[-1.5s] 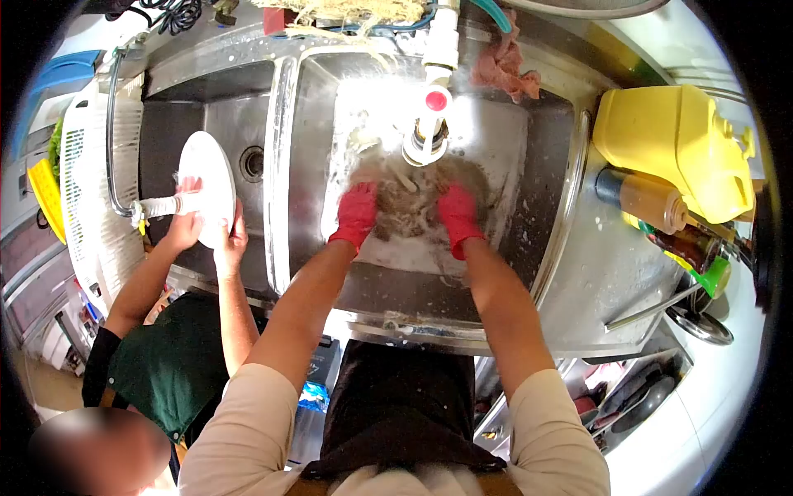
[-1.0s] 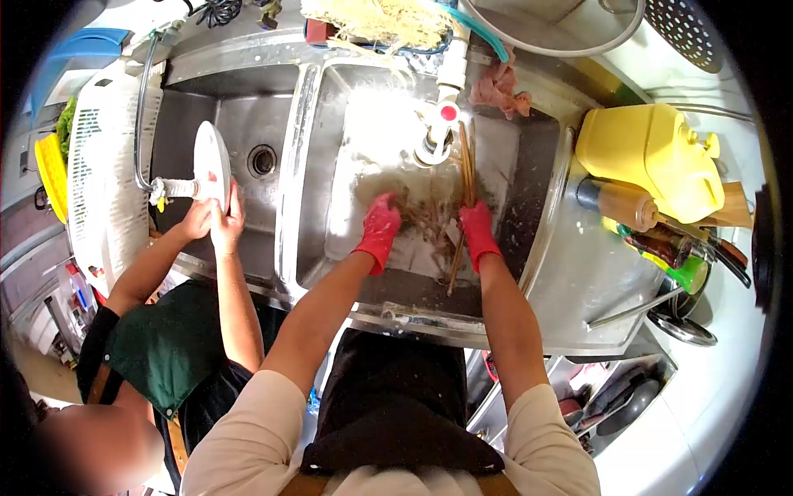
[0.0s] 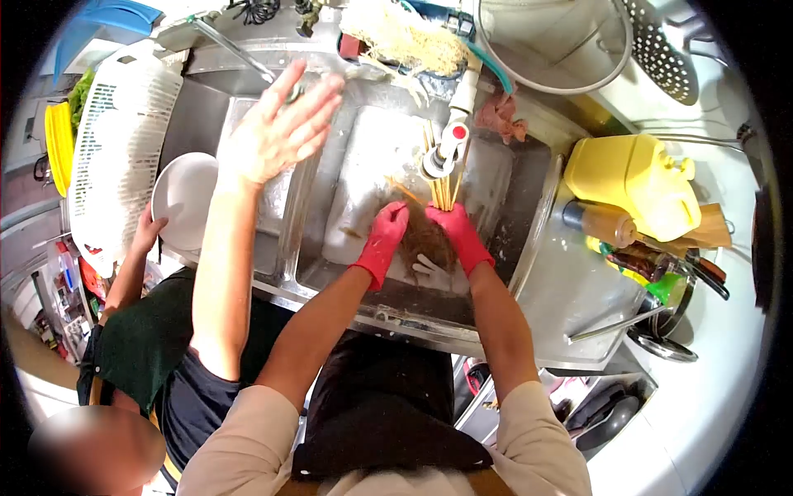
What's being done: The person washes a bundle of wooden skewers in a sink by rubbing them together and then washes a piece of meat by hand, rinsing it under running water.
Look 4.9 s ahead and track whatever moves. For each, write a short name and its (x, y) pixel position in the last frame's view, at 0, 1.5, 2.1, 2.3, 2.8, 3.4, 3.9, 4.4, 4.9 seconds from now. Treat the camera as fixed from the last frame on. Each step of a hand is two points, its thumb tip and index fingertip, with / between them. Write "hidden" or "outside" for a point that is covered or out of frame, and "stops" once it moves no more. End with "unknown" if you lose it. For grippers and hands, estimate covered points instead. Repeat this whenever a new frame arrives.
bundle of wooden skewers: (441, 192) (457, 225) (464, 229) (432, 231) (393, 223) (398, 220) (386, 238) (378, 258) (426, 270)
left hand: (407, 212)/(406, 205) (459, 231)/(450, 225) (435, 232)/(429, 223) (437, 254)/(427, 244) (406, 209)/(409, 202) (414, 225)/(419, 211) (408, 247)/(417, 231) (404, 278)/(417, 246) (437, 294)/(456, 261)
right hand: (429, 210)/(429, 208) (443, 235)/(454, 220) (450, 235)/(458, 229) (429, 249)/(435, 245) (406, 263)/(408, 252) (444, 235)/(434, 237) (399, 226)/(396, 219) (395, 228)/(388, 218) (471, 250)/(465, 238)

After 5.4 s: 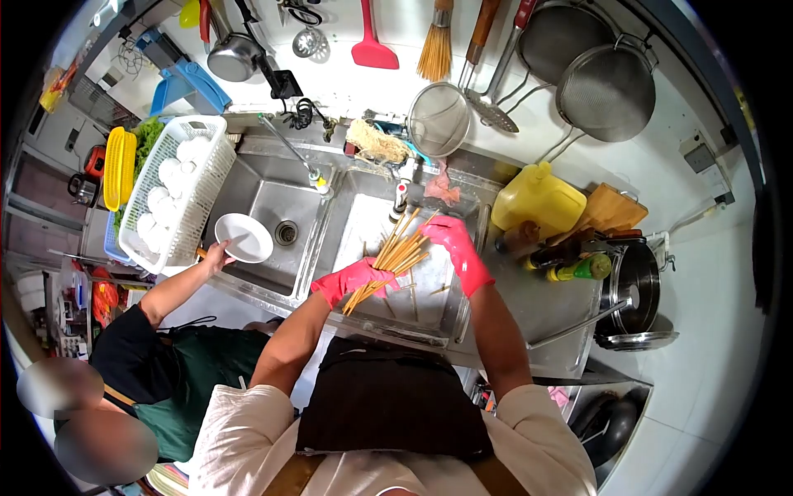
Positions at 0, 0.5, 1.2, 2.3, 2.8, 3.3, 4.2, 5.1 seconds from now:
bundle of wooden skewers: (393, 260) (379, 266) (374, 270) (338, 278) (338, 286) (350, 258) stops
left hand: (395, 274)/(405, 272) (383, 278)/(390, 276) (381, 280)/(385, 277) (344, 284)/(346, 283) (347, 286)/(350, 283) (354, 255)/(366, 256) (351, 270)/(361, 267) (352, 261)/(368, 258)
right hand: (426, 229)/(422, 228) (484, 191)/(475, 189) (399, 246)/(402, 236) (401, 286)/(403, 288) (416, 286)/(415, 285) (382, 254)/(378, 252) (374, 232)/(376, 233) (364, 238)/(365, 236)

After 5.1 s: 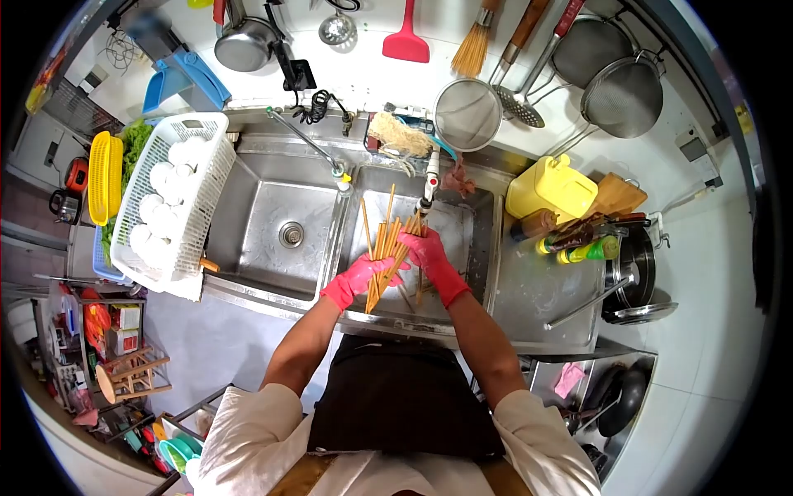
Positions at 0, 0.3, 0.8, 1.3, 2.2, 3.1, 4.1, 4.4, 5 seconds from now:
bundle of wooden skewers: (385, 259) (386, 258) (382, 266) (385, 271) (439, 270) (434, 259) (417, 275) (422, 280) (406, 260)
left hand: (391, 259)/(403, 255) (394, 264)/(405, 259) (393, 250)/(400, 254) (400, 268)/(403, 274) (407, 282)/(401, 275) (395, 248)/(398, 250) (415, 281)/(421, 255) (409, 271)/(409, 275) (393, 247)/(392, 254)
right hand: (402, 234)/(400, 232) (412, 224)/(409, 220) (394, 240)/(393, 218) (410, 293)/(399, 251) (449, 284)/(453, 287) (433, 272)/(434, 275) (418, 267)/(412, 275) (416, 281)/(413, 285) (396, 255)/(395, 262)

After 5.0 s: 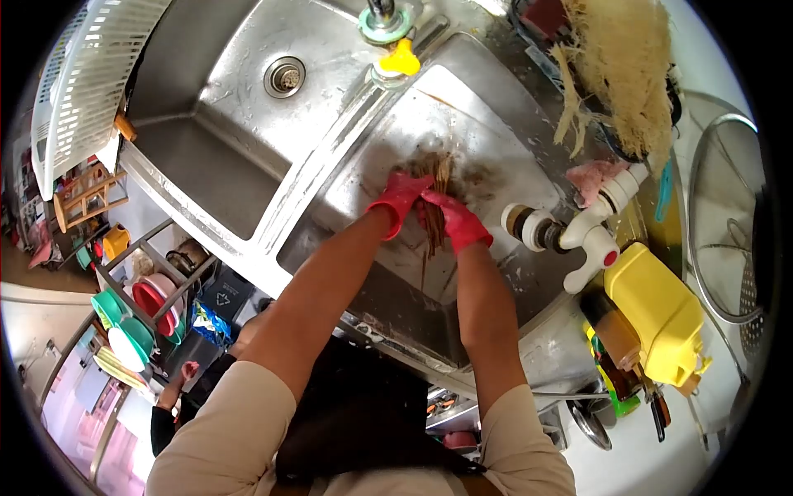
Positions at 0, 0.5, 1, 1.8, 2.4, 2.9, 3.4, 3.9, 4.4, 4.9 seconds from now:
bundle of wooden skewers: (436, 208) (432, 230) (436, 221) (420, 226) (433, 216) (439, 237) (439, 244) (422, 255) (435, 261) (522, 314)
left hand: (430, 180)/(423, 184) (448, 191)/(456, 187) (453, 243)/(457, 225) (435, 207)/(426, 191) (453, 229)/(453, 223) (462, 214)/(471, 205) (461, 220)/(459, 208) (444, 228)/(442, 216) (439, 240)/(440, 226) (522, 372)/(529, 355)
right hand: (427, 193)/(419, 200) (421, 258)/(414, 258) (415, 232)/(432, 210) (426, 235)/(424, 224) (415, 241)/(417, 231) (428, 290)/(417, 275) (456, 267)/(464, 261) (484, 280)/(483, 266) (508, 283)/(481, 259) (548, 318)/(537, 295)

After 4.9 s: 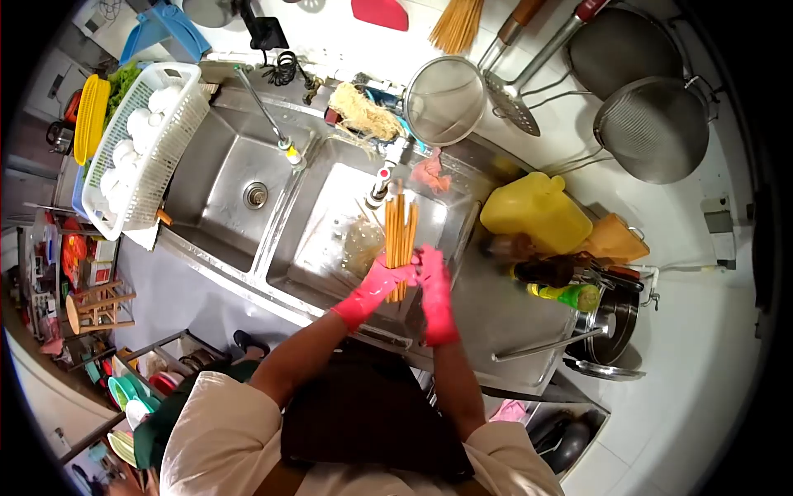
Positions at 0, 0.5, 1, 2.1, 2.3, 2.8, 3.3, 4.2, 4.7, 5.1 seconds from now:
bundle of wooden skewers: (399, 246) (393, 274) (424, 239) (495, 238) (493, 238) (493, 237) (415, 252) (387, 264) (401, 273) (402, 273)
left hand: (411, 271)/(413, 262) (396, 293)/(400, 288) (432, 258)/(437, 250) (508, 253)/(510, 248) (505, 258)/(508, 253) (507, 255)/(508, 248) (414, 274)/(408, 259) (394, 272)/(395, 247) (400, 259)/(405, 254) (400, 257)/(407, 250)
right hand: (428, 250)/(418, 244) (405, 234)/(407, 232) (475, 192)/(478, 184) (532, 159)/(535, 161) (537, 154)/(539, 158) (531, 158)/(535, 162) (425, 223)/(443, 218) (394, 248)/(392, 249) (404, 244)/(400, 247) (399, 254)/(399, 254)

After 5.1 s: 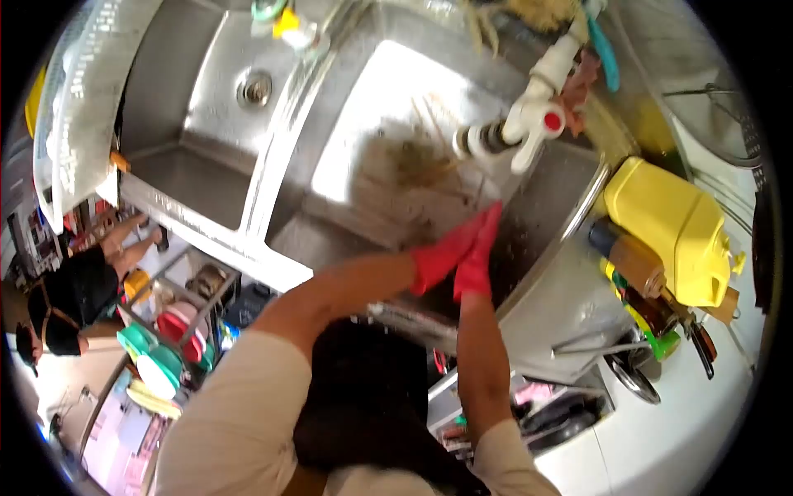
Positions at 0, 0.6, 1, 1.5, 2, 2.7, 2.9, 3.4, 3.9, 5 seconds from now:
bundle of wooden skewers: (477, 238) (475, 236) (477, 242) (481, 223) (472, 233) (470, 219) (480, 222) (467, 221) (463, 211) (395, 173)
left hand: (481, 217)/(488, 201) (483, 214)/(489, 211) (485, 218)/(494, 214) (477, 208)/(492, 208) (478, 217)/(483, 206) (465, 210)/(476, 211) (476, 218)/(483, 213) (467, 204)/(478, 207) (450, 198)/(461, 208) (393, 167)/(426, 156)
right hand: (481, 212)/(474, 201) (493, 208)/(479, 198) (490, 215)/(483, 201) (508, 208)/(487, 195) (487, 212)/(477, 200) (487, 207)/(477, 195) (493, 217)/(482, 202) (494, 201)/(476, 195) (450, 219)/(458, 202) (425, 165)/(418, 160)

